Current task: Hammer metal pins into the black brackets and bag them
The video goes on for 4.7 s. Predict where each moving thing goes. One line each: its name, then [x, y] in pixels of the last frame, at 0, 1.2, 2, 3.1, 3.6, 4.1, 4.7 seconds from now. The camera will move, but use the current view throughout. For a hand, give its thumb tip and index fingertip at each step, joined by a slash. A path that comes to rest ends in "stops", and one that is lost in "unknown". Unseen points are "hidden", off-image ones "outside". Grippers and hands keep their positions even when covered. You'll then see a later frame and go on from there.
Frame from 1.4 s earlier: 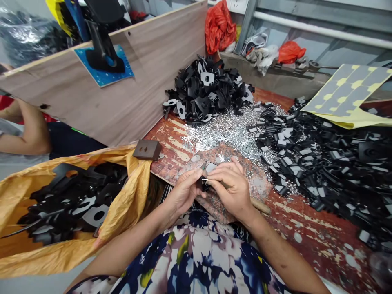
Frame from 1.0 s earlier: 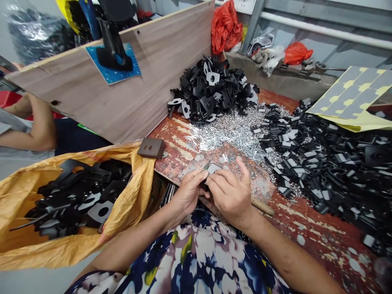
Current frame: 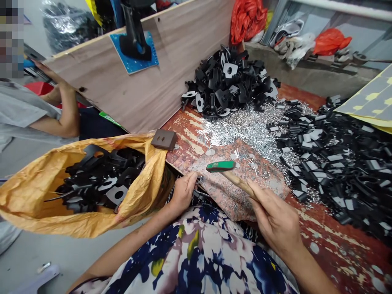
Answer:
wooden-handled hammer: [243, 185] [234, 192] stops
black bracket with grey plate: hidden hidden [270, 128] [231, 182] [248, 181] [237, 182] [232, 177]
small black clip: hidden hidden hidden hidden [248, 189] [234, 187] [230, 188]
left hand: [196, 174]/[200, 183] [143, 173]/[145, 169] [210, 179]/[210, 182] [231, 187]/[226, 188] [253, 190]/[248, 194] [237, 189]/[233, 193] [236, 198]/[231, 200]
right hand: [251, 199]/[244, 182] [229, 128]/[225, 125] [271, 127]/[271, 122] [328, 173]/[316, 169] [256, 187]/[246, 178] [246, 188]/[237, 182] [249, 193]/[251, 193]

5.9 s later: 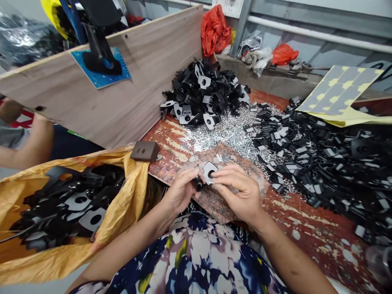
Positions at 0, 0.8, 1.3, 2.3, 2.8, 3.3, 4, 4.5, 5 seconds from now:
wooden-handled hammer: hidden hidden [210, 186] [211, 194] [214, 188] [216, 187] [223, 193] stops
black bracket with grey plate: [206, 176] [204, 175] [177, 200] [181, 197] [178, 190] hidden hidden hidden hidden
black bracket with grey plate: [209, 121] [209, 121] [209, 121] [209, 121] [209, 121] [209, 121] [200, 160] [205, 195] [204, 196]
small black clip: hidden hidden hidden hidden hidden hidden hidden [265, 160] [253, 191]
left hand: [199, 169]/[202, 178] [202, 170]/[202, 179] [173, 192]/[176, 188] [178, 182]/[179, 195] [174, 181]/[181, 187] [65, 185]/[66, 183] [184, 172]/[189, 167] [203, 188]/[204, 187] [202, 190]/[202, 191]
right hand: [217, 183]/[213, 184] [207, 181]/[201, 177] [216, 189]/[216, 186] [223, 200]/[210, 186] [220, 196]/[214, 182] [218, 188]/[218, 187] [216, 164]/[207, 163] [271, 164]/[262, 154] [263, 193]/[252, 183]

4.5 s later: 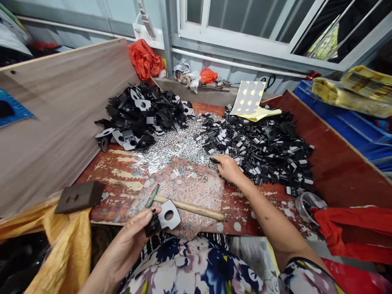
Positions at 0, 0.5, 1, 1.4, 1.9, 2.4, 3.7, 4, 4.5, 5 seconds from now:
black bracket with grey plate: [164, 217] [162, 219] [180, 210] [182, 201] [175, 205] [175, 202] [168, 201] [165, 201] [165, 201] [161, 206]
small black clip: [215, 161] [210, 193] [206, 191] [182, 209] [175, 212] [173, 210] [156, 213] hidden hidden hidden
small metal pin: hidden hidden hidden hidden hidden hidden [175, 202] [158, 209] [159, 209] hidden
left hand: [153, 212]/[159, 209] [151, 216]/[157, 215] [177, 214]/[177, 217] [181, 211]/[184, 212] [176, 214]/[176, 220] [175, 213]/[175, 216] [152, 200]/[161, 208] [156, 202]/[162, 206] [154, 202]/[161, 207] [155, 208]/[158, 215]
right hand: [221, 162]/[211, 157] [218, 190]/[208, 185] [212, 192]/[203, 190] [188, 201]/[176, 200] [181, 214]/[169, 209] [193, 182]/[185, 176] [180, 200]/[177, 204] [167, 205]/[165, 211] [168, 204]/[166, 211] [159, 216]/[156, 221]

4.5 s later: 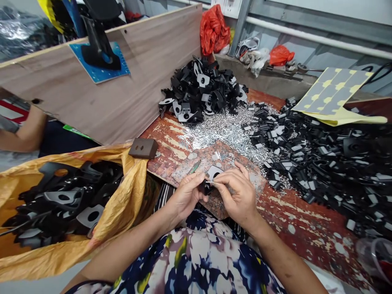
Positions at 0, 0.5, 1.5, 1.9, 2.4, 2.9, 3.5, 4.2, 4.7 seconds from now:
wooden-handled hammer: [195, 167] [195, 167] [208, 193] [214, 182] [224, 194] stops
black bracket with grey plate: [210, 178] [206, 181] [181, 193] [150, 193] hidden hidden hidden hidden hidden
black bracket with grey plate: hidden hidden hidden hidden hidden [213, 108] [210, 182] [207, 187] [222, 189]
small black clip: hidden hidden hidden hidden hidden hidden [279, 168] [248, 184] [248, 181]
left hand: [206, 175]/[208, 181] [207, 180]/[204, 187] [176, 178]/[180, 190] [156, 182]/[160, 178] unknown
right hand: [219, 181]/[216, 187] [207, 189]/[203, 191] [224, 199]/[213, 185] [223, 192]/[217, 181] [209, 152]/[205, 153] [215, 110]/[210, 112] [280, 169]/[269, 159] [251, 187]/[243, 179] [254, 185]/[244, 179]

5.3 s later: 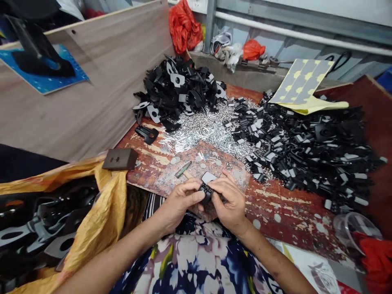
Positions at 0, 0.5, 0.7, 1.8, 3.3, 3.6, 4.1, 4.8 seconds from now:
black bracket with grey plate: [206, 185] [191, 179] [188, 182] [181, 176] stops
small black clip: [206, 193] [188, 186] [185, 188] [177, 181] [176, 185] stops
left hand: [207, 195]/[208, 198] [191, 186]/[189, 191] [186, 187]/[185, 194] [179, 183]/[178, 185] [177, 186]/[178, 186] stops
right hand: [213, 193]/[205, 190] [218, 163]/[209, 160] [217, 158]/[216, 160] [228, 190]/[222, 189] [197, 136]/[200, 126] [189, 128]/[193, 121] [198, 131]/[197, 126] [237, 147]/[230, 139]

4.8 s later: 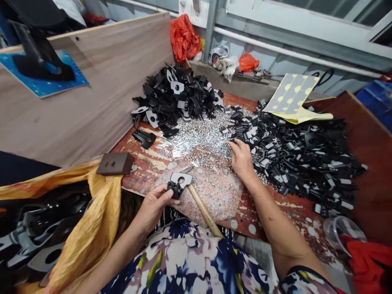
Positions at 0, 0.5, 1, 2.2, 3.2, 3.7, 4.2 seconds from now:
black bracket with grey plate: [179, 183] [182, 192] [193, 202] [176, 208] [159, 253] [155, 268] [159, 233]
small black clip: [175, 189] [179, 199] hidden hidden hidden hidden hidden
small metal pin: hidden hidden hidden [172, 217] [162, 244] [165, 249] hidden
left hand: [175, 191]/[175, 192] [180, 201]/[180, 200] [195, 212]/[186, 224] [171, 208]/[173, 211] [154, 249]/[157, 253] [145, 271]/[157, 270] [154, 233]/[153, 218]
right hand: [233, 152]/[227, 144] [215, 187]/[213, 188] [201, 220]/[189, 210] [179, 215]/[178, 221] [175, 243]/[163, 252] [175, 247]/[167, 257] [177, 225]/[177, 223]

